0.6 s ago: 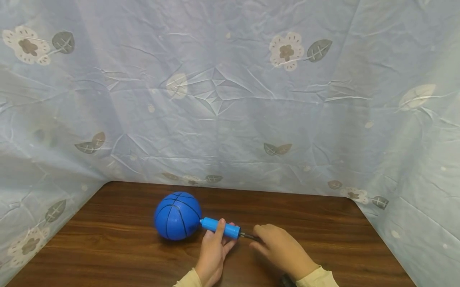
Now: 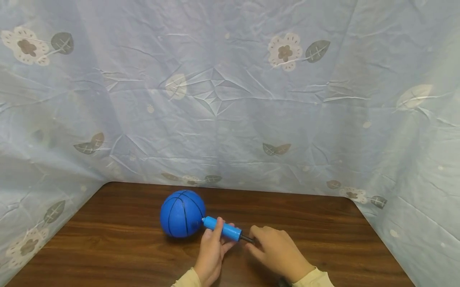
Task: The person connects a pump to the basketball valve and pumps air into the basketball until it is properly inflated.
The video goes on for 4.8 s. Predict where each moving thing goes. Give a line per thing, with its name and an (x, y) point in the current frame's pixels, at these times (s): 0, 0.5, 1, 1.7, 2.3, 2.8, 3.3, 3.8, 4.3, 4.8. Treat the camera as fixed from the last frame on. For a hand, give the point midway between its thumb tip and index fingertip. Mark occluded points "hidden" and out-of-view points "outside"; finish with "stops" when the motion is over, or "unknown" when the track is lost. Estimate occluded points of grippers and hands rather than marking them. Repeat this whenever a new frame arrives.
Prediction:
small blue basketball: (183, 214) (167, 212) (179, 218) (170, 215) (173, 218) (181, 218) (166, 212) (173, 216) (181, 219) (167, 215)
blue hand air pump: (223, 229) (211, 222) (223, 229) (213, 223) (219, 226) (225, 229) (208, 220) (217, 225) (226, 231) (211, 223)
left hand: (220, 218) (208, 211) (223, 219) (210, 212) (218, 216) (224, 218) (206, 209) (216, 215) (224, 220) (208, 212)
right hand: (249, 243) (258, 238) (249, 242) (257, 238) (252, 239) (247, 241) (259, 238) (252, 239) (247, 243) (261, 238)

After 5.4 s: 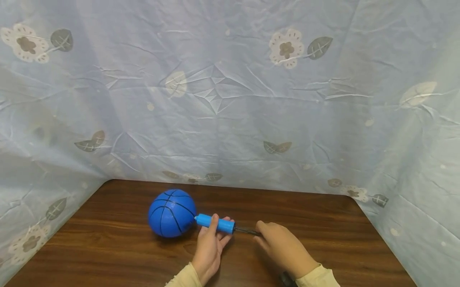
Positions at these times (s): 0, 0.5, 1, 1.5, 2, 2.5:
small blue basketball: (172, 214) (181, 217) (184, 216) (187, 216) (192, 216) (194, 216)
blue hand air pump: (216, 223) (226, 231) (228, 231) (232, 228) (239, 227) (237, 225)
left hand: (214, 213) (225, 220) (225, 221) (234, 222) (223, 227) (210, 217)
right hand: (256, 237) (246, 240) (247, 241) (247, 235) (252, 232) (244, 226)

